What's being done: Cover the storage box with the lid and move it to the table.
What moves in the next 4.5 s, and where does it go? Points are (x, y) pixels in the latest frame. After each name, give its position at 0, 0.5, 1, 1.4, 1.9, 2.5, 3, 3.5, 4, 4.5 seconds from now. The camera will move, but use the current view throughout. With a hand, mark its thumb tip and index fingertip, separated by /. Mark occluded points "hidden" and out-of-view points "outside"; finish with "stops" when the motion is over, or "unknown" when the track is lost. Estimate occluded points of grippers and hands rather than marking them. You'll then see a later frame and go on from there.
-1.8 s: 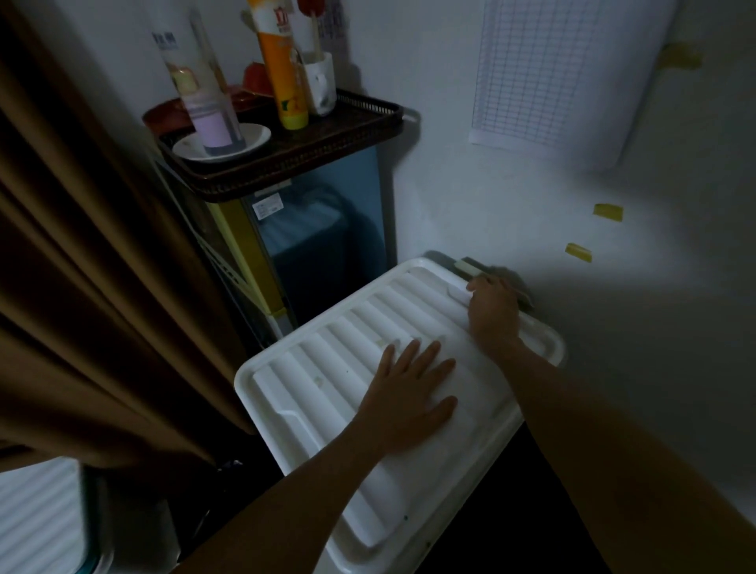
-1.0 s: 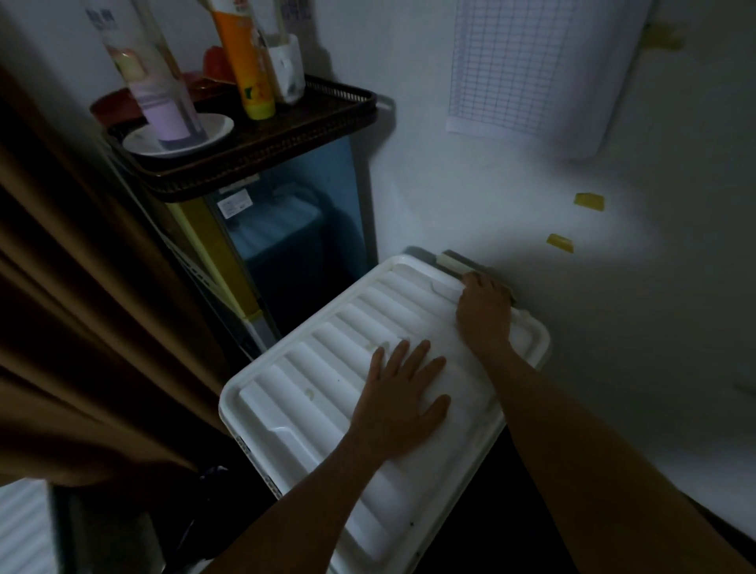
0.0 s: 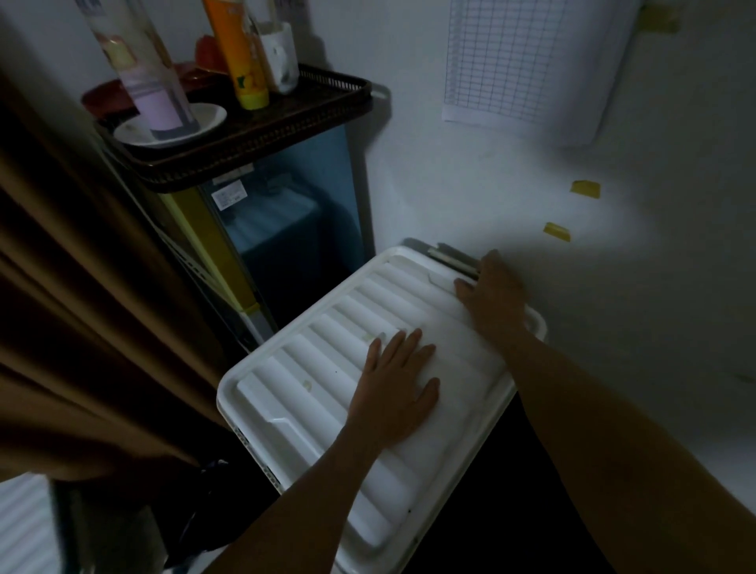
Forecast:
white plastic storage box with ribbed lid: (378, 388) (381, 399) (405, 426) (426, 460) (449, 500) (444, 494) (445, 486) (448, 487) (448, 487) (465, 480)
left hand: (435, 377)/(430, 341) (423, 385)/(417, 347) (443, 431)/(453, 389) (456, 473)/(473, 421) (467, 509)/(506, 468) (443, 446)/(465, 420) (446, 473)/(460, 427) (446, 473)/(459, 429) (373, 388)/(368, 370) (376, 357)/(353, 349)
right hand: (462, 281)/(489, 263) (481, 296)/(503, 297) (553, 358)/(579, 364) (621, 444)/(651, 452) outside outside outside outside outside (649, 520)/(687, 573)

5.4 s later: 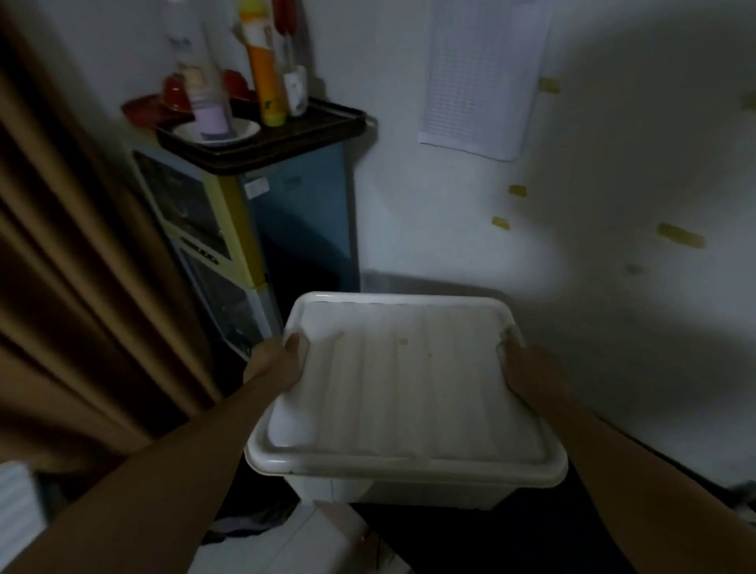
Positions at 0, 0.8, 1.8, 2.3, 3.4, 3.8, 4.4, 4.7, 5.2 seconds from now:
white plastic storage box with ribbed lid: (404, 388) (163, 467) outside outside outside outside outside outside outside
left hand: (295, 332)/(275, 353) outside unknown
right hand: (510, 340)/(517, 332) (258, 347)/(289, 361) outside outside outside outside outside outside outside

